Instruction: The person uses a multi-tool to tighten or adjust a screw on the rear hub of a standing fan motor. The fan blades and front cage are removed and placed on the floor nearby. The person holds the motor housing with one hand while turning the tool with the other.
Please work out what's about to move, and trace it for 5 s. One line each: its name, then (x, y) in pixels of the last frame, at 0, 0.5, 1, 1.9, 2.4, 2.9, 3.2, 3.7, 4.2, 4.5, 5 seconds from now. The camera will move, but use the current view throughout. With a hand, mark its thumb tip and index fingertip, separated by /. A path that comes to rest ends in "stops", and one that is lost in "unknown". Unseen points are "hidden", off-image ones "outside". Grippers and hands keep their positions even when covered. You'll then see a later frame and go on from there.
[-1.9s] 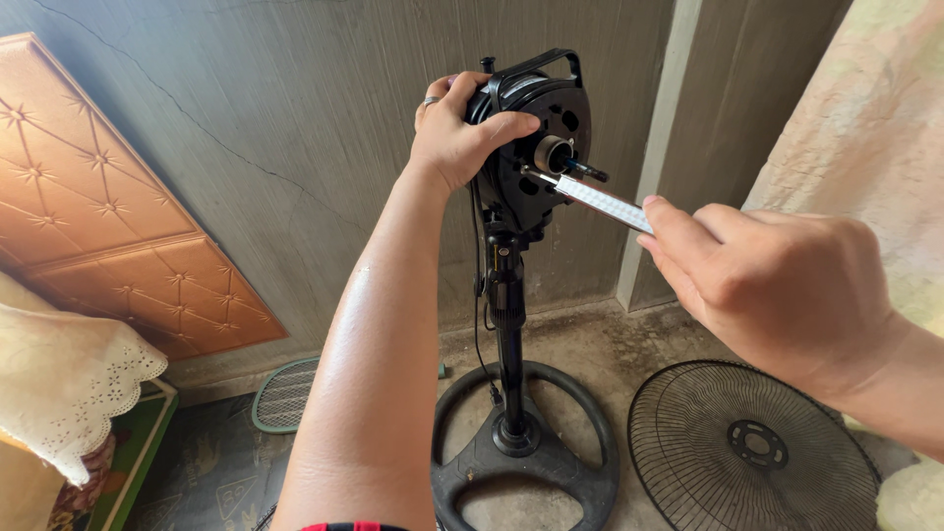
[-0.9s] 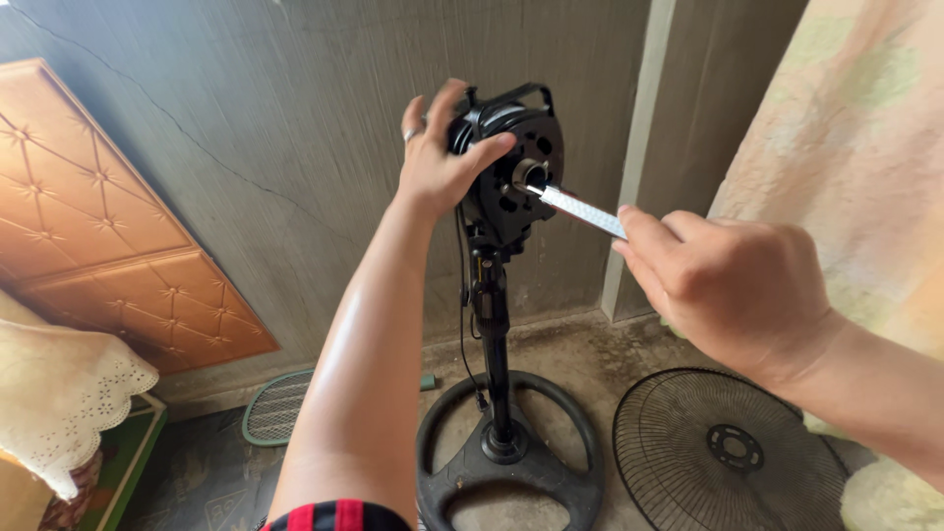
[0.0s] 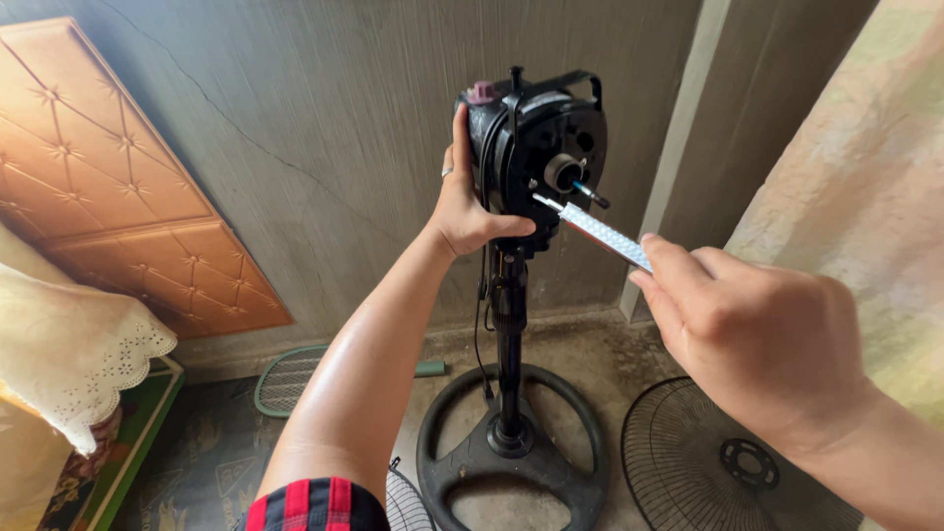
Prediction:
silver and red multi-tool: (622, 246) (623, 239) (621, 236) (650, 250) (684, 220) (542, 182) (531, 192) (504, 207) (526, 202) (527, 202) (530, 170)
left hand: (529, 230)/(455, 104) (532, 230)/(450, 106) (531, 230)/(450, 108) (546, 229)/(451, 114) (554, 226)/(535, 80) (532, 163)/(522, 89) (520, 203)/(516, 80) (544, 222)/(519, 84) (530, 201)/(521, 91) (526, 194)/(502, 66) (517, 177)/(498, 58)
right hand: (643, 288)/(655, 251) (642, 285)/(654, 245) (640, 285)/(653, 243) (670, 289)/(683, 257) (630, 255)/(663, 264) (541, 196)/(542, 177) (537, 201)/(539, 184) (523, 202)/(539, 189) (546, 207)/(543, 189) (546, 210)/(539, 195) (550, 185)/(540, 179)

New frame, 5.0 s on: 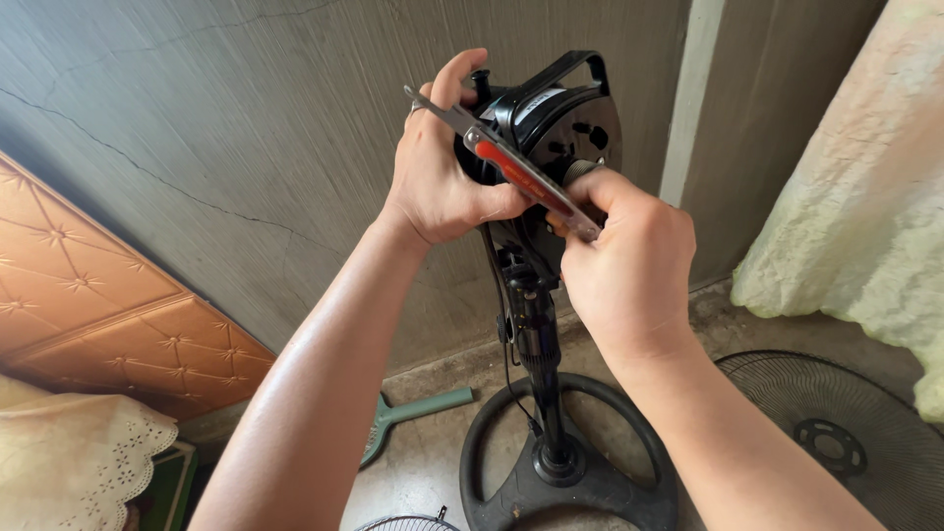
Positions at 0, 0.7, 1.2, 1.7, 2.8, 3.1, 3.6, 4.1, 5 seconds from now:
silver and red multi-tool: (546, 192) (554, 224) (637, 358) (721, 332) (711, 319) (719, 259) (749, 298) (785, 288) (743, 307)
black fan motor head: (543, 148) (556, 157) (551, 167) (545, 169) (547, 174) (548, 169) (542, 167) (562, 161) (562, 161)
left hand: (528, 199)/(476, 53) (536, 208)/(497, 83) (536, 227)/(487, 89) (553, 234)/(486, 114) (546, 231)/(489, 118) (549, 225)/(491, 115) (549, 230)/(484, 115) (699, 277)/(719, 234) (567, 74)/outside
right hand: (575, 206)/(561, 201) (572, 229)/(567, 209) (637, 390)/(638, 375) (723, 351)/(733, 311) (722, 339)/(726, 297) (750, 301)/(735, 240) (749, 267)/(689, 308) (737, 245)/(708, 285) (844, 363)/(782, 304)

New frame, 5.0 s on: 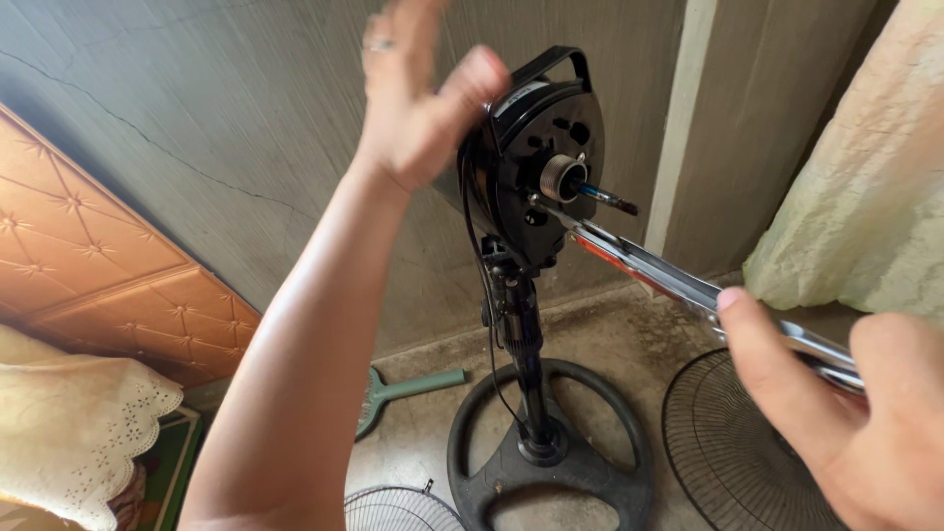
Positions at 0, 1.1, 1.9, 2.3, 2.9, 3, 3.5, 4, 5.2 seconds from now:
silver and red multi-tool: (708, 298) (698, 267) (790, 322) (768, 305) (724, 208) (714, 216) (733, 271) (744, 316) (806, 295)
black fan motor head: (524, 155) (504, 157) (491, 157) (487, 155) (503, 158) (501, 160) (498, 158) (463, 152) (501, 166)
left hand: (535, 60)/outside (548, 136)/(523, 71) (547, 138)/(526, 62) (542, 141)/(521, 59) (549, 148)/(526, 71) (551, 147)/(522, 70) (547, 147)/(516, 69) (530, 149)/(467, 42) (536, 71)/(518, 109)
right hand: (800, 355)/(743, 296) (716, 299)/(733, 259) (825, 320)/(820, 369) (792, 282)/(805, 349) (761, 246)/(785, 206) (732, 255)/(770, 221) (717, 252)/(718, 313) (713, 265)/(700, 302) (896, 304)/(892, 348)

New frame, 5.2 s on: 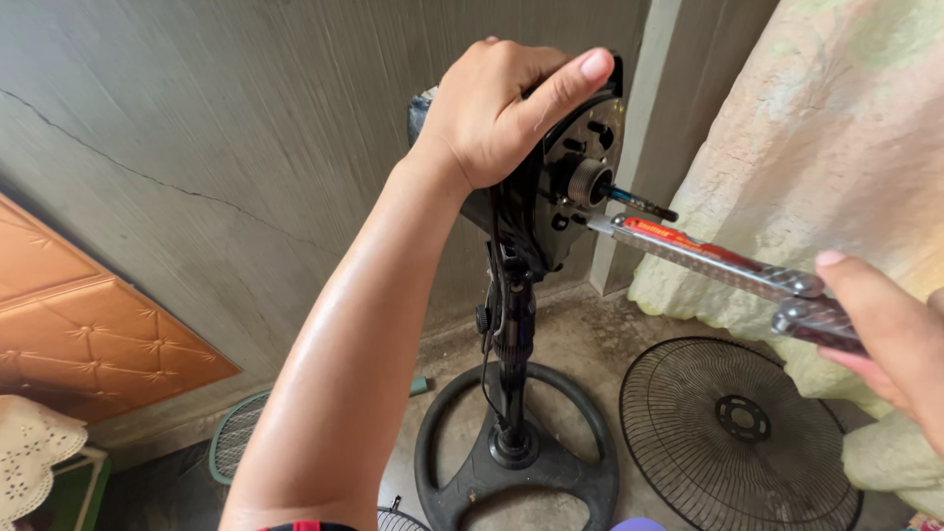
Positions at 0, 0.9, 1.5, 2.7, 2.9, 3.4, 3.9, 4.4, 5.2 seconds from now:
silver and red multi-tool: (767, 280) (786, 315) (800, 314) (764, 262) (783, 287) (785, 308) (773, 308) (751, 277) (763, 252)
left hand: (598, 71)/(548, 109) (610, 62)/(567, 101) (633, 82)/outside (591, 10)/(604, 54) (597, 18)/(600, 74) (598, 9)/(584, 74) (647, 180)/(655, 106) (667, 244)/(705, 211) (603, 61)/outside
right hand: (842, 283)/(833, 320) (874, 331)/(826, 361) (814, 332)/(818, 325) (822, 311)/(785, 255) (816, 336)/(793, 271) (859, 287)/(781, 336) (818, 267)/(748, 317) (776, 328)/(793, 223) (873, 310)/(801, 241)

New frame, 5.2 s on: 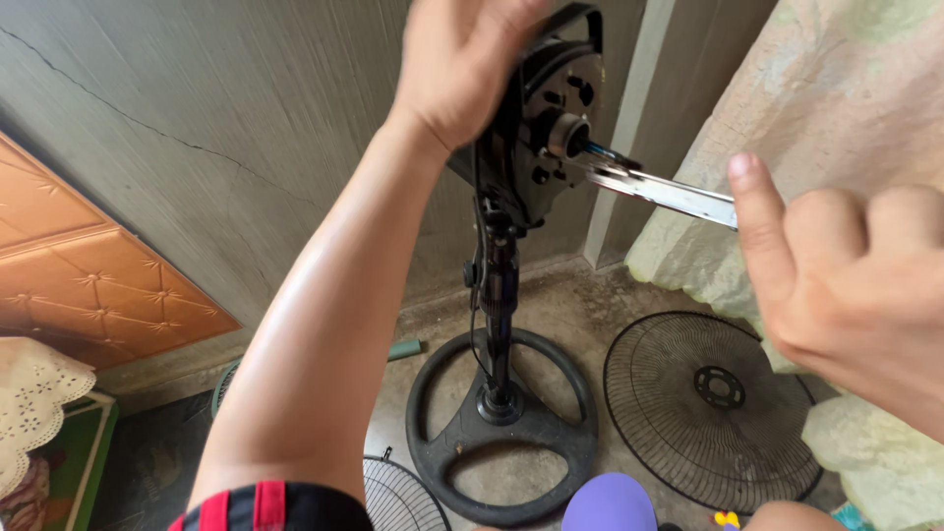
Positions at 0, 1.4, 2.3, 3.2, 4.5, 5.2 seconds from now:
silver and red multi-tool: (715, 208) (715, 262) (719, 187) (740, 127) (703, 205) (683, 208)
black fan motor head: (524, 118) (524, 118) (550, 125) (534, 117) (570, 117) (570, 117)
left hand: (569, 14)/outside (583, 67)/outside (593, 82)/outside (607, 176)/(508, 38) (632, 235)/(658, 157) (576, 64)/outside
right hand: (807, 261)/(748, 197) (739, 238)/(725, 292) (817, 194)/(826, 137) (829, 91)/(707, 172) (712, 156)/(715, 213) (783, 244)/(728, 185)

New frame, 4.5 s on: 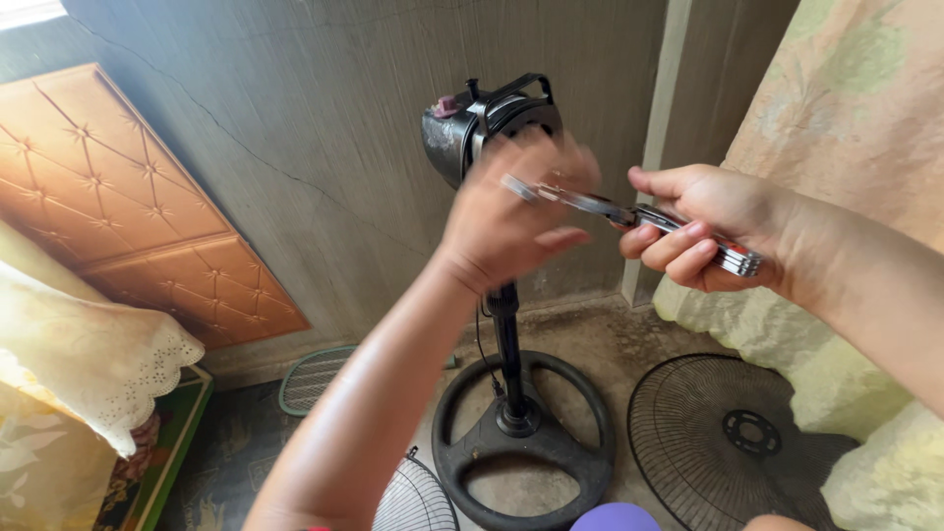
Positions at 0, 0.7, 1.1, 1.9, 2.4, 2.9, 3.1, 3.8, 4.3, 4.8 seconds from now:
silver and red multi-tool: (627, 215) (592, 214) (593, 229) (621, 212) (613, 223) (618, 234) (617, 236) (611, 233) (601, 227) (590, 217)
black fan motor head: (494, 143) (494, 143) (505, 141) (508, 137) (508, 138) (513, 141) (513, 142) (511, 140) (507, 139) (500, 139)
left hand: (571, 239)/(577, 174) (500, 106)/(470, 50) (496, 109)/(486, 82) (505, 178)/(481, 83) (501, 185)/(477, 93) (505, 182)/(482, 114) (501, 183)/(481, 115) (501, 187)/(478, 107) (499, 183)/(476, 110) (504, 192)/(471, 90)
right hand: (633, 175)/(636, 222) (672, 245)/(626, 196) (622, 273)/(668, 263) (636, 245)/(644, 212) (627, 261)/(633, 226) (623, 261)/(633, 229) (622, 263)/(630, 231) (620, 264)/(628, 229) (615, 262)/(625, 224) (615, 257)/(631, 233)

